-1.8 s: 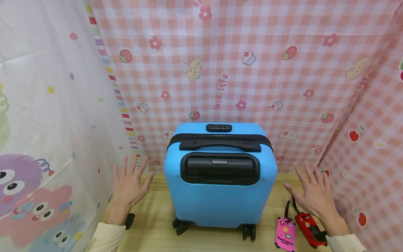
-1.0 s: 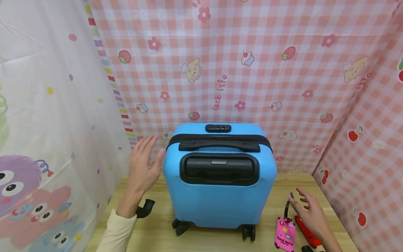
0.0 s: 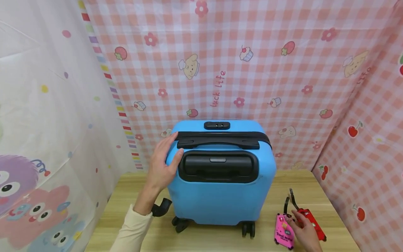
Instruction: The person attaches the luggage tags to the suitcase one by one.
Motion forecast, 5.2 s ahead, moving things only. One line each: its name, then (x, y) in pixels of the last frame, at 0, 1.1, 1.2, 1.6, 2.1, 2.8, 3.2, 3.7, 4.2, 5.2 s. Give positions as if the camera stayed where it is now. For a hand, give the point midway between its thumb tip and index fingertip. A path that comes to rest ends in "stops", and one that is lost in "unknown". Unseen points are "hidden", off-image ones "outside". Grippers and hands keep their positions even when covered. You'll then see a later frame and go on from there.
pink luggage tag: (285, 232) (285, 232) (285, 232) (283, 230) (282, 230) (280, 227) (278, 224) (280, 216) (284, 206) (288, 188)
right hand: (284, 207) (282, 211) (282, 211) (282, 210) (281, 210) (280, 209) (280, 206) (281, 198) (286, 189) (291, 168)

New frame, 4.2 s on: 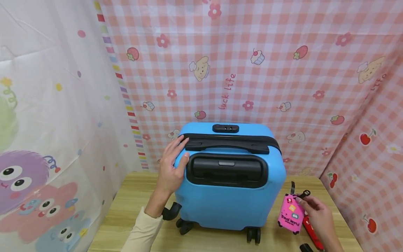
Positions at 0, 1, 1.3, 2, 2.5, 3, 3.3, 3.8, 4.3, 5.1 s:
pink luggage tag: (292, 213) (298, 195) (299, 193) (300, 184) (285, 190) (268, 191) (258, 193) (247, 191) (235, 185) (230, 179)
right hand: (293, 195) (300, 175) (302, 172) (304, 161) (287, 163) (266, 165) (254, 165) (240, 161) (231, 159) (222, 153)

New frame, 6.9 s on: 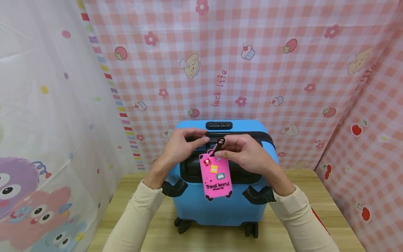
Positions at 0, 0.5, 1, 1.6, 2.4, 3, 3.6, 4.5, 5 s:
pink luggage tag: (215, 176) (215, 174) (212, 174) (211, 172) (202, 171) stops
left hand: (207, 136) (206, 134) (205, 129) (203, 129) (205, 134) stops
right hand: (214, 152) (213, 152) (209, 152) (208, 151) (204, 143) (208, 137) (206, 137) stops

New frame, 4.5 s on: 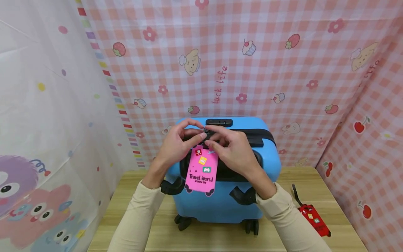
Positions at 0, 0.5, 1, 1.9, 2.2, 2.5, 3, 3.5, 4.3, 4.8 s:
left hand: (203, 132) (203, 130) (203, 131) (206, 133) (207, 134) (207, 135) (206, 135) (207, 136) (208, 139) (207, 139)

